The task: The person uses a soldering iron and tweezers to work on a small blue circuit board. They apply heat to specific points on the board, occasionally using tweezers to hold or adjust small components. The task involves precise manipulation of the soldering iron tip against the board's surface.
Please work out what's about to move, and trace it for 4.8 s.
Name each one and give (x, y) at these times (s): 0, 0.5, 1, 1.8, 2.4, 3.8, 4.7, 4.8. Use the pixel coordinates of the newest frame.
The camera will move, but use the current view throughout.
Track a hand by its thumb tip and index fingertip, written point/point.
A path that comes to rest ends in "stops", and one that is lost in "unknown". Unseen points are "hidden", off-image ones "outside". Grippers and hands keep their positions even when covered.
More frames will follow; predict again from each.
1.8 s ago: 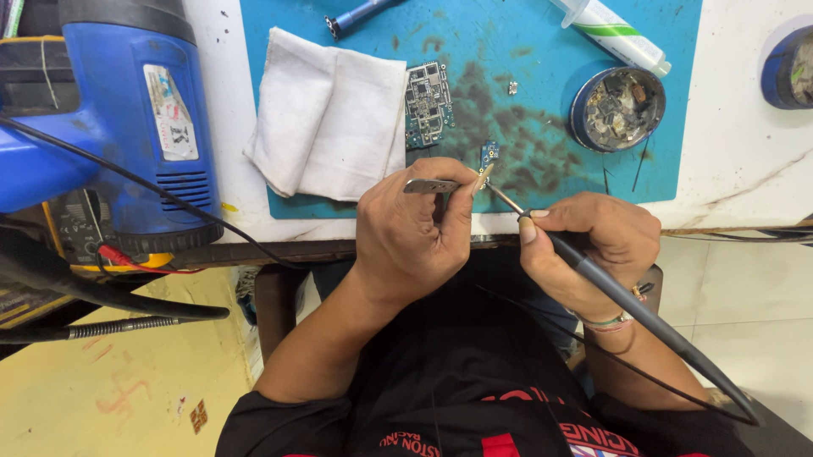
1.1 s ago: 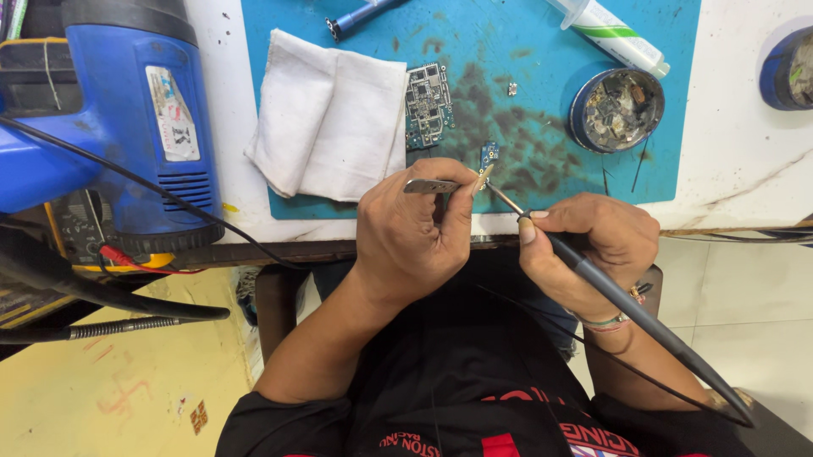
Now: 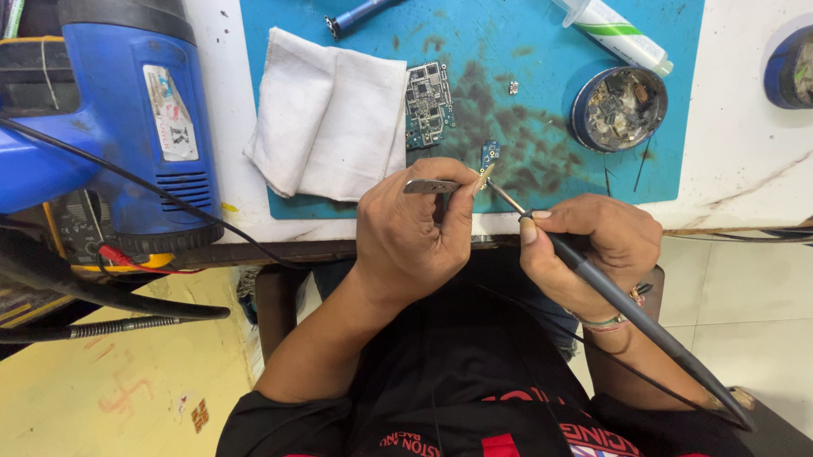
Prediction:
gray soldering iron: (594, 275) (595, 275) (594, 275) (708, 228) (698, 229) (700, 213) (696, 216) (688, 261)
right hand: (525, 222)/(546, 220) (526, 220)/(550, 219) (526, 220)/(548, 218) (644, 149)/(660, 153) (631, 145)/(644, 145) (655, 143)/(675, 144) (665, 144)/(685, 150) (645, 178)/(667, 176)

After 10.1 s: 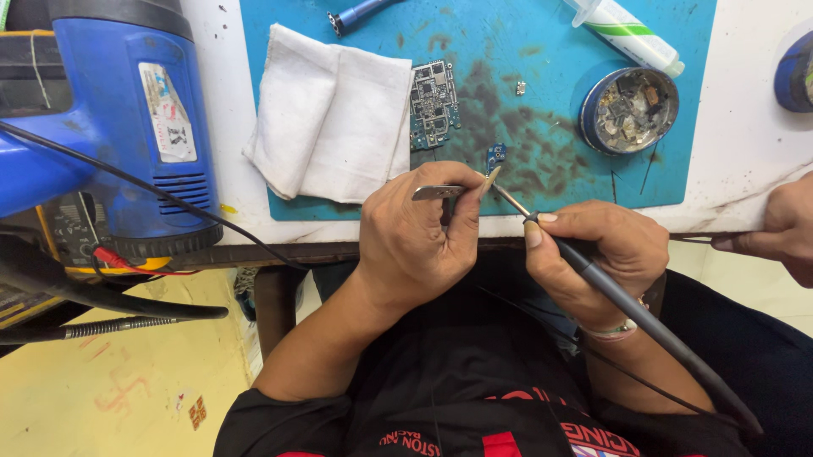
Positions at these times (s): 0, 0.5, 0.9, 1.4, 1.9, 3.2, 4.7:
gray soldering iron: (598, 278) (600, 278) (600, 279) (608, 279) (592, 300) (600, 278) (642, 224)
right hand: (533, 229)/(550, 221) (532, 230)/(549, 219) (532, 228)/(551, 220) (545, 230)/(563, 223) (544, 237)/(558, 231) (539, 224)/(560, 212) (556, 196)/(569, 193)

